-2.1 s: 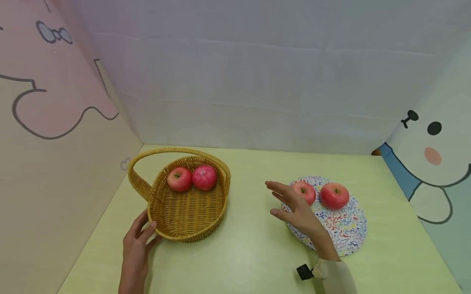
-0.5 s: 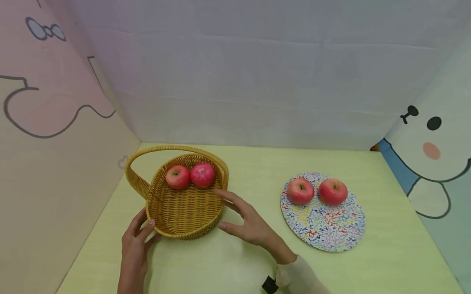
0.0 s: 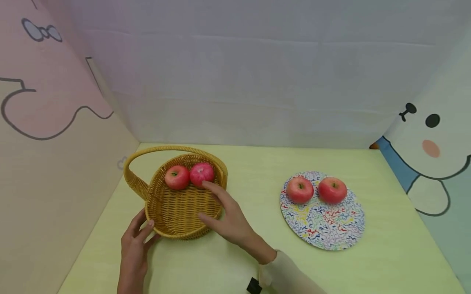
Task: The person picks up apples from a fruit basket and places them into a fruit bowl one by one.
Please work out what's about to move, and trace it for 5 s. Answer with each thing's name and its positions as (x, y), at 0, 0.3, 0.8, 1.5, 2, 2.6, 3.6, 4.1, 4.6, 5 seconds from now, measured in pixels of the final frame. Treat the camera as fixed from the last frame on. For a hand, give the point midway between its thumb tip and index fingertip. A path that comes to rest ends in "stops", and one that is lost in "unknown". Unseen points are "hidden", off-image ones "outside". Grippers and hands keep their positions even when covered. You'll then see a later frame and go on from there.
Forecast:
deep pink pomegranate-like fruit: (202, 174) (202, 174) (202, 174) (201, 174) (201, 174) (199, 176) (199, 177) (197, 176) (194, 176) (189, 179)
right hand: (200, 200) (194, 189) (194, 178) (197, 169) (197, 170) (197, 175) (199, 173) (196, 172) (193, 174) (188, 178)

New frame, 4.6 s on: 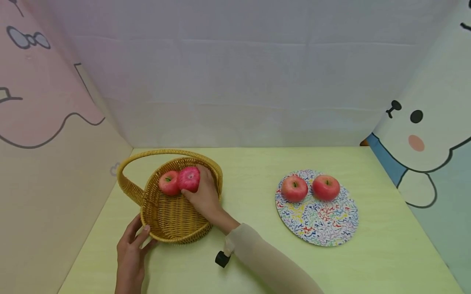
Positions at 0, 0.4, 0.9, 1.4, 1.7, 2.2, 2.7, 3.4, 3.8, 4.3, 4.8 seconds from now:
deep pink pomegranate-like fruit: (189, 179) (185, 183) (183, 190) (187, 195) (193, 200) (203, 203) (220, 204) (252, 197) (268, 197) (296, 197) (315, 196)
right hand: (188, 177) (183, 182) (181, 190) (186, 195) (192, 200) (202, 202) (219, 203) (251, 197) (268, 198) (296, 198) (314, 195)

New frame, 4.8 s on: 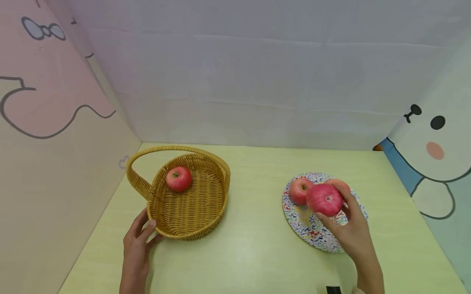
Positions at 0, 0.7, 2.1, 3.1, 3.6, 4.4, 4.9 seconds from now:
deep pink pomegranate-like fruit: (325, 200) (349, 206) (350, 219) stops
right hand: (323, 199) (350, 204) (354, 217) (354, 214) (356, 209) (352, 205) (330, 202)

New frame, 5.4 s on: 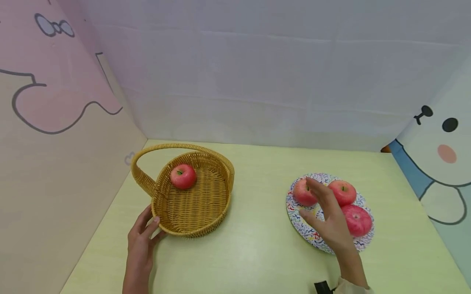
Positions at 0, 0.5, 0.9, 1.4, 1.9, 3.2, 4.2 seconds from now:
right hand: (305, 196) (286, 193) (272, 192) (255, 195) (239, 198) (208, 189) (190, 182)

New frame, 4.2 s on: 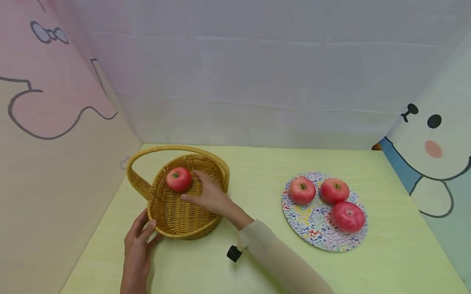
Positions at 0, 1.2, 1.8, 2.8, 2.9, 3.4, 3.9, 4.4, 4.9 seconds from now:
red apple with green stem: (179, 179) (178, 178) (178, 178) (182, 175) (183, 175) (183, 175) (183, 181) (182, 189) (187, 196)
right hand: (186, 184) (178, 176) (177, 176) (181, 174) (182, 173) (182, 173) (182, 179) (182, 189) (186, 195)

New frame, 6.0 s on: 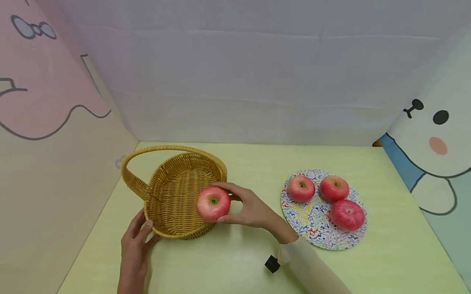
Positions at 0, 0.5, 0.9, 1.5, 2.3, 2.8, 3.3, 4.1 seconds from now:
red apple with green stem: (213, 203) (234, 199) (251, 198) (281, 203) (306, 212) (312, 214) stops
right hand: (213, 203) (234, 200) (253, 198) (284, 202) (309, 211) (313, 211) stops

